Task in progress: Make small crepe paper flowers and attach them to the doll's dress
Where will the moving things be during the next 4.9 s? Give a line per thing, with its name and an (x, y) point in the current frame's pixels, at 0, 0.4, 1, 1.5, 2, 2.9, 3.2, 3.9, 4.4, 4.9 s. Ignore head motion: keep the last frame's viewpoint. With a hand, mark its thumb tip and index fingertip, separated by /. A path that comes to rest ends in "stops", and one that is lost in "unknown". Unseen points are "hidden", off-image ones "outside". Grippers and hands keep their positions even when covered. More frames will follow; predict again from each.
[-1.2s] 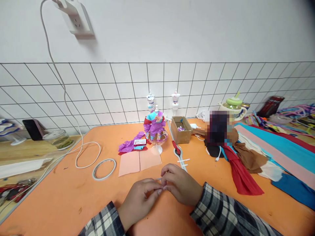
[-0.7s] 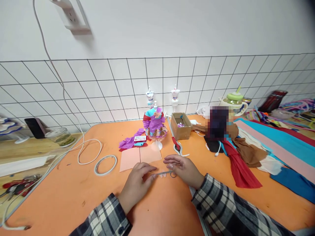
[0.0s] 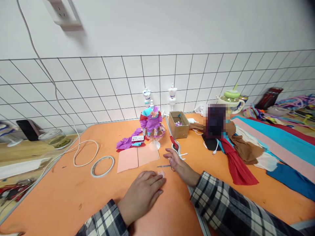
small pink crepe paper flower: (162, 174) (162, 177) (162, 180) (164, 181) (157, 178) (156, 178) (156, 179) (156, 177) (155, 179) (156, 174)
small metal scissors: (166, 166) (164, 167) (163, 167) (165, 166) (164, 168) (161, 169) stops
left hand: (161, 190)/(168, 181) (142, 168)/(144, 166) (146, 172)/(145, 165) (163, 178)/(158, 178) (156, 174)/(153, 174) (158, 175)/(151, 172) (159, 177)/(151, 171) (156, 177)/(150, 169) (155, 178)/(151, 170) (161, 180)/(160, 178)
right hand: (169, 161)/(166, 152) (163, 175)/(161, 156) (165, 170)/(164, 161) (171, 159)/(169, 151) (162, 178)/(163, 164) (158, 176)/(162, 168) (158, 176)/(161, 167) (160, 179)/(161, 170) (164, 177)/(160, 179) (159, 172)/(163, 174)

